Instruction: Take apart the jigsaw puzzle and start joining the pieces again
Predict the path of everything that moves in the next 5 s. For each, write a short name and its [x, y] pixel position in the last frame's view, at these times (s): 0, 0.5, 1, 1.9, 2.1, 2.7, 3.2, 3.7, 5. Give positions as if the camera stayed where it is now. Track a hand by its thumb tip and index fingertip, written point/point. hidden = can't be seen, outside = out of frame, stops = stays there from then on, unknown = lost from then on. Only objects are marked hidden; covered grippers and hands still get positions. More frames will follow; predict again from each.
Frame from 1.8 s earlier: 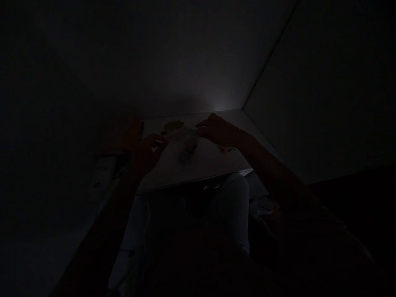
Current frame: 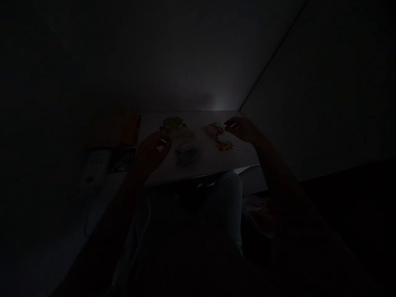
blue and red puzzle piece: hidden hidden hidden [220, 160] [220, 161] [221, 163] [226, 157] [225, 149] hidden
left hand: [169, 142]/[168, 141] [168, 143]/[166, 142] [167, 144]/[165, 143] [168, 149]/[165, 148] [168, 149]/[165, 148] [169, 150]/[166, 149] [170, 150]/[166, 150] [170, 151]/[168, 150] [179, 146]/[178, 146]
right hand: [221, 130]/[222, 127] [216, 151]/[227, 141] unknown

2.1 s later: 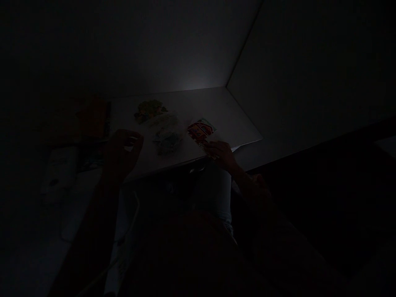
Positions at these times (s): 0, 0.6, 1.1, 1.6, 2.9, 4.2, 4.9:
clear plastic bag of puzzle pieces: [167, 138] [167, 138] [167, 137] [167, 138] [168, 138] [175, 139] [166, 143]
blue and red puzzle piece: [207, 145] [208, 147] [211, 141] [209, 131] hidden hidden hidden
red and white puzzle chunk: [202, 127] [202, 127] [202, 127] [202, 127] hidden [207, 126] [207, 136]
left hand: [141, 139]/[138, 139] [142, 140]/[140, 140] [143, 139]/[140, 140] [143, 141]/[142, 140] [151, 134]/[151, 134] [158, 136]/[158, 136] [143, 135]/[142, 136]
right hand: [209, 154]/[203, 149] [208, 153]/[204, 151] [213, 142]/[210, 141] [214, 127]/[214, 132] [198, 123]/[196, 116] [204, 129]/[210, 121] [198, 161]/[197, 143]

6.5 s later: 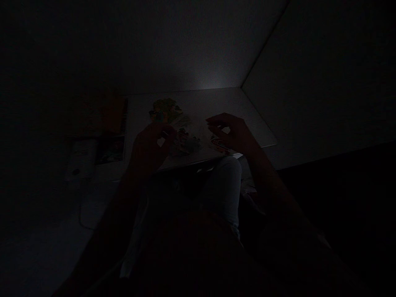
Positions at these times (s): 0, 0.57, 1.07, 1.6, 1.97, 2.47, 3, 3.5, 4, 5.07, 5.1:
clear plastic bag of puzzle pieces: [185, 140] [186, 143] [186, 143] [184, 142] [185, 141] [185, 140] [185, 142] [183, 141] [184, 143] [166, 124] [162, 123]
red patterned puzzle piece: [218, 142] [218, 151] [219, 151] [219, 134] [218, 121] hidden hidden hidden hidden hidden hidden
red patterned puzzle piece: hidden hidden hidden hidden [215, 139] [215, 139] [215, 152] [221, 149] [188, 133] hidden hidden
right hand: [207, 131]/[205, 123] [218, 158]/[212, 152] [222, 155]/[215, 153] [217, 133]/[216, 132] [213, 128]/[215, 125] [204, 131]/[194, 119] [215, 159]/[212, 154] [225, 149]/[219, 148] [192, 135]/[186, 125] [163, 107]/[163, 111] [160, 105]/[161, 109]

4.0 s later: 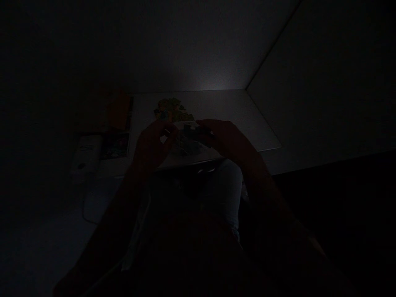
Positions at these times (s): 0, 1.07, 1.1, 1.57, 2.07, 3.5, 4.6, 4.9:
clear plastic bag of puzzle pieces: [188, 143] [171, 122] [167, 122] [140, 87] [91, 65] hidden hidden hidden
right hand: [197, 135]/[191, 125] [169, 106]/[169, 110] [166, 104]/[167, 108] [131, 64]/[138, 71] [68, 41]/[86, 53] [187, 130]/[186, 118] [195, 104]/[194, 94] [199, 96]/[200, 88]

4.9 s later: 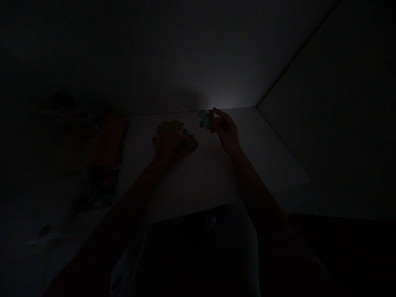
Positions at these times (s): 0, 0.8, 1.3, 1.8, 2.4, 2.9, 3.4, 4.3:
teal and brown puzzle piece: [207, 120] [198, 146] [192, 172] stops
teal and dark blue puzzle piece: [191, 144] [176, 126] [191, 135] [194, 163] [194, 163] hidden hidden hidden
red puzzle piece: hidden hidden [201, 139] [193, 134] [191, 152] [194, 161] [194, 161] hidden
orange puzzle piece: hidden hidden hidden hidden [178, 141] [175, 128] [182, 139] [193, 161]
yellow puzzle piece: hidden hidden hidden hidden hidden [195, 146] [192, 137] [218, 129]
left hand: [187, 150]/[187, 139] [172, 126]/[168, 122] [183, 134]/[180, 130] [183, 153]/[180, 138] [181, 148]/[176, 132] [176, 126]/[178, 130] [184, 134]/[182, 133] [186, 141]/[177, 125]
right hand: [209, 122]/[209, 110] [202, 140]/[204, 141] [192, 148]/[196, 139] [196, 138]/[200, 135] [197, 149]/[194, 146] [191, 149]/[193, 146] [194, 136]/[198, 132] [222, 124]/[230, 122]

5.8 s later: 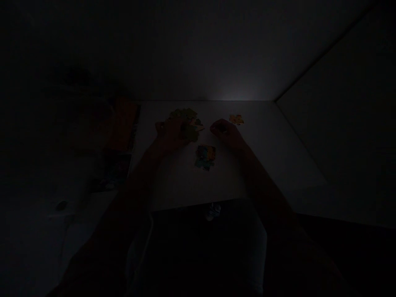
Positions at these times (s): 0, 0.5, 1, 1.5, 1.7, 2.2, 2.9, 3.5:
small stack of colorful puzzle pieces: [191, 131] [193, 127] [197, 125] [198, 123] [197, 128] [193, 120] [194, 117] [193, 116]
red and yellow puzzle piece: hidden hidden hidden hidden hidden [213, 119] [226, 104] [245, 105]
left hand: [192, 140]/[184, 125] [191, 131]/[192, 126] [195, 126]/[197, 116] [204, 140]/[196, 110] [204, 139]/[197, 114] [199, 129]/[194, 104] [199, 128]/[191, 100] [198, 128]/[188, 99]
right hand: [209, 129]/[211, 129] [207, 128]/[208, 133] [203, 130]/[208, 129] [205, 129]/[213, 129] [203, 134]/[211, 132] [217, 116]/[221, 121] [225, 112]/[227, 120] [250, 108]/[247, 113]

